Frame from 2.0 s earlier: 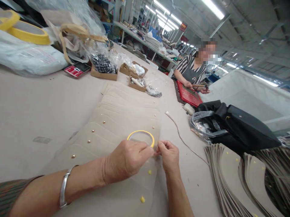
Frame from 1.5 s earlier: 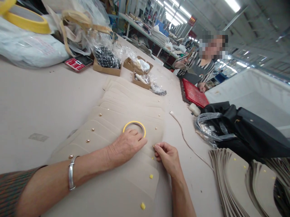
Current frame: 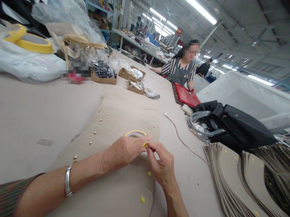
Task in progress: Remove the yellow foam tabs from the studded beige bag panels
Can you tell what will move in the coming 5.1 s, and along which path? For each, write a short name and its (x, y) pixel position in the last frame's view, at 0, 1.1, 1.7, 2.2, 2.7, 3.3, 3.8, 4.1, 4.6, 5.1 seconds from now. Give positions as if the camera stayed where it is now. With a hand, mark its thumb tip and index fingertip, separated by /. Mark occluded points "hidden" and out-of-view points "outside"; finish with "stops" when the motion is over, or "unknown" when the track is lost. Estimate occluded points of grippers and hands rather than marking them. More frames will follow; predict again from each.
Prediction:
thin yellow tape roll: (136, 138) (137, 131) (135, 131) (133, 121) (136, 128) (139, 133) (137, 130) (137, 131) (137, 131) (140, 131)
left hand: (146, 150)/(150, 139) (142, 143)/(141, 144) (141, 142)/(141, 144) (137, 130)/(138, 131) (143, 137)/(150, 131) (144, 141)/(144, 146) stops
right hand: (150, 150)/(145, 145) (152, 136)/(151, 139) (154, 136)/(155, 136) (151, 137)/(149, 139) (153, 142)/(150, 136) (152, 145)/(148, 145) (156, 140)/(155, 143) (153, 141)/(151, 145) (156, 143)/(154, 145) (152, 146)/(151, 151)

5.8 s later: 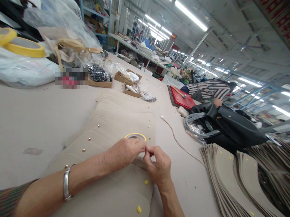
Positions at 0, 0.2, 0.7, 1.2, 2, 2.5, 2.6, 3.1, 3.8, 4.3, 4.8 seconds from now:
thin yellow tape roll: (135, 140) (136, 137) (135, 136) (134, 135) (128, 123) (132, 135) (133, 135) (136, 137) (131, 133) stops
left hand: (142, 148)/(142, 152) (143, 146)/(142, 150) (139, 148)/(139, 148) (139, 147)/(139, 148) (133, 133)/(135, 134) (140, 145)/(146, 137) (140, 146)/(144, 142) (142, 144)/(141, 149) (137, 144)/(136, 146) (136, 144)/(136, 146) (136, 140)/(140, 140)
right hand: (149, 152)/(145, 152) (148, 147)/(146, 149) (150, 139)/(149, 141) (151, 139)/(152, 139) (147, 150)/(146, 153) (146, 146)/(140, 145) (146, 148)/(140, 148) (150, 142)/(149, 145) (146, 142)/(145, 146) (147, 144)/(146, 146) (146, 149)/(144, 153)

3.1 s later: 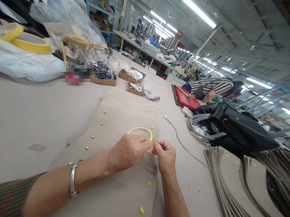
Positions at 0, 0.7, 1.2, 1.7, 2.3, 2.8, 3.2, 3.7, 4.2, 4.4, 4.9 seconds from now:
thin yellow tape roll: (140, 137) (134, 133) (134, 132) (134, 131) (141, 133) (145, 125) (138, 129) stops
left hand: (146, 145)/(144, 150) (140, 144)/(138, 146) (139, 144)/(139, 146) (140, 140)/(143, 140) (148, 145)/(151, 144) (152, 135)/(150, 139) (144, 140)/(143, 142) stops
right hand: (154, 143)/(153, 146) (149, 143)/(148, 146) (150, 145)/(149, 146) (149, 150)/(147, 153) (154, 145)/(148, 146) (157, 132)/(157, 136) (152, 135)/(151, 139) (154, 135)/(154, 135) (152, 136)/(149, 136) (152, 136)/(149, 137) (154, 136)/(153, 134)

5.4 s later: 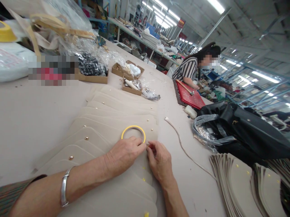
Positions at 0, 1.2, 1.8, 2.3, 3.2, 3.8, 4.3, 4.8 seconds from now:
thin yellow tape roll: (133, 137) (139, 140) (131, 139) (130, 141) (131, 141) (135, 142) (134, 141) (130, 138)
left hand: (139, 150)/(140, 151) (141, 149)/(144, 155) (138, 151)/(137, 155) (137, 153)/(138, 157) (136, 153)/(139, 156) (143, 156)/(148, 150) (141, 153)/(141, 158) (137, 152)/(138, 154)
right hand: (150, 150)/(147, 146) (153, 158)/(148, 157) (154, 152)/(154, 154) (150, 153)/(149, 157) (149, 157)/(146, 160) (149, 156)/(144, 157) (149, 149)/(148, 153) (149, 145)/(148, 147)

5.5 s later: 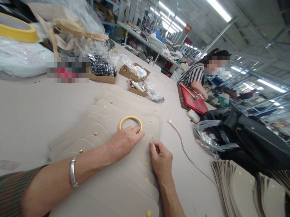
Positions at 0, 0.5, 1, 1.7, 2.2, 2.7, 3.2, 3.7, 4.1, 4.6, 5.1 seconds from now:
thin yellow tape roll: (131, 127) (138, 133) (140, 137) (137, 134) (137, 134) (137, 135) (136, 136) (135, 136) (138, 136) (140, 137) (139, 134)
left hand: (136, 138)/(139, 139) (142, 144)/(149, 143) (144, 149)/(147, 150) (143, 147)/(142, 150) (142, 150)/(141, 150) (142, 149)/(141, 150) (142, 149)/(141, 151) (139, 149)/(140, 151) (142, 146)/(147, 148) (143, 148)/(146, 150) (145, 145)/(145, 149)
right hand: (153, 144)/(150, 146) (155, 151)/(152, 150) (154, 153)/(148, 152) (157, 140)/(155, 142) (153, 139)/(152, 142) (155, 141)/(153, 143) (157, 140)/(158, 138) (153, 141)/(151, 142) (154, 153)/(149, 153) (152, 151)/(147, 151) (151, 144)/(150, 148)

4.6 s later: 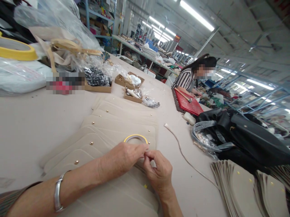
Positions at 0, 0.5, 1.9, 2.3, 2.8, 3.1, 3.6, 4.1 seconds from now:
thin yellow tape roll: (136, 143) (134, 140) (126, 130) (127, 131) (133, 139) (134, 142) (132, 142) (131, 140)
left hand: (140, 154)/(143, 156) (141, 150)/(141, 155) (133, 141)/(134, 142) (133, 143)/(134, 144) (140, 150)/(147, 145) (141, 153)/(147, 146) (139, 153)/(140, 159) (137, 152)/(137, 154)
right hand: (149, 157)/(143, 157) (147, 150)/(146, 153) (150, 144)/(149, 145) (149, 154)/(147, 158) (151, 155)/(149, 152) (148, 154)/(142, 152) (149, 151)/(147, 155) (149, 150)/(148, 155)

